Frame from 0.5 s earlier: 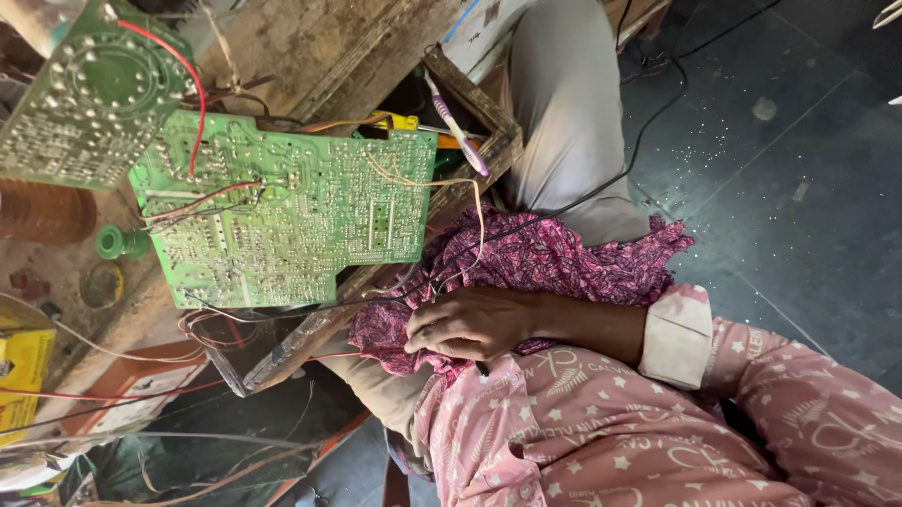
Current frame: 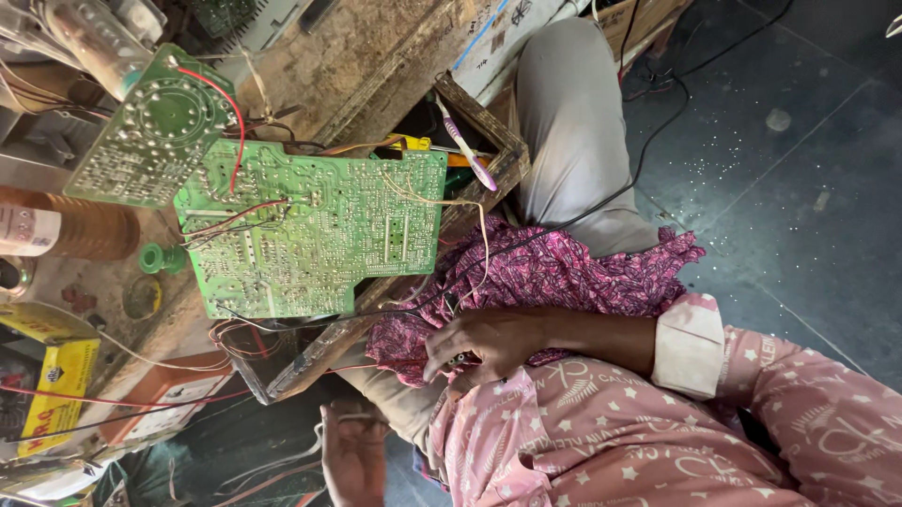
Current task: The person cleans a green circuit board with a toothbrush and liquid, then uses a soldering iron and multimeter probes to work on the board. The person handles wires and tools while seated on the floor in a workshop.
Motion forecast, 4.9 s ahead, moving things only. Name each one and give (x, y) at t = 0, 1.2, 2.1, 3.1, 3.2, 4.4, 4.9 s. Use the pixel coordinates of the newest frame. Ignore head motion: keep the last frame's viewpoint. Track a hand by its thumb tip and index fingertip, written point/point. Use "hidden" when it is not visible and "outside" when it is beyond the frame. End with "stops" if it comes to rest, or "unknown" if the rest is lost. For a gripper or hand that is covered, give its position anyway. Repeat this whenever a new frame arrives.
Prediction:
black AV socket block with wires: (462, 361) (465, 335) (463, 326) (445, 325) (447, 323) stops
grey RCA cable with red and yellow plugs: (303, 453) (411, 400) (350, 390) (400, 356) (397, 358) (388, 370) (406, 362)
left hand: (321, 406)/(351, 403) (358, 393)/(350, 394) (322, 401)/(318, 392) (427, 361)/(422, 341) (424, 363)/(421, 337) (417, 357)/(416, 331) (438, 351)/(435, 335)
right hand: (456, 402)/(429, 384) (444, 339)/(462, 352) (437, 343)/(433, 320) (451, 340)/(424, 312) (454, 339)/(429, 311) (463, 343)/(437, 324) (460, 335)/(435, 318)

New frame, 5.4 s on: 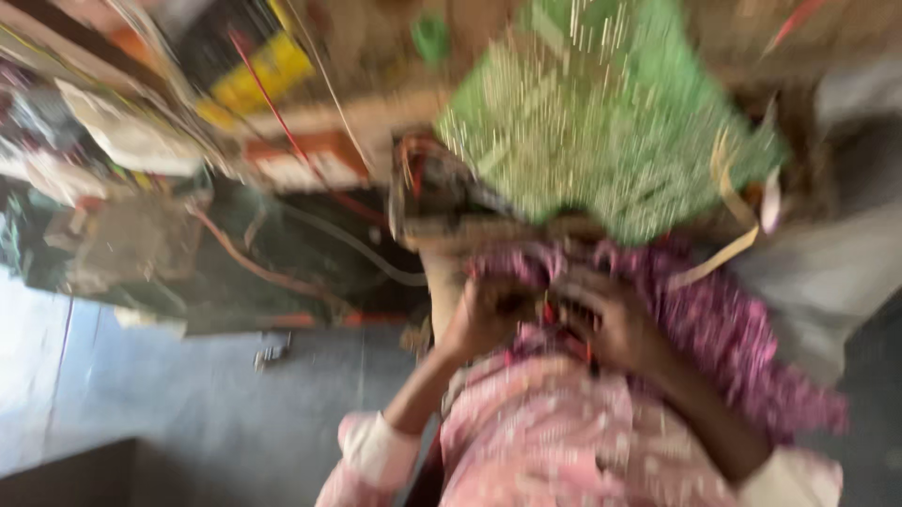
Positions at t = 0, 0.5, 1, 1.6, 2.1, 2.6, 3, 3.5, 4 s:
grey RCA cable with red and yellow plugs: (538, 301) (541, 298) (543, 293) (541, 290) (544, 288) (544, 283) (546, 289) (545, 291) (546, 297)
left hand: (536, 303)/(538, 293) (538, 303)/(540, 295) (541, 294)/(542, 284) (512, 285)/(517, 272) (524, 295)/(520, 286) (524, 289)/(518, 285) (523, 296)/(517, 290) (525, 294)/(521, 287) (528, 304)/(527, 296)

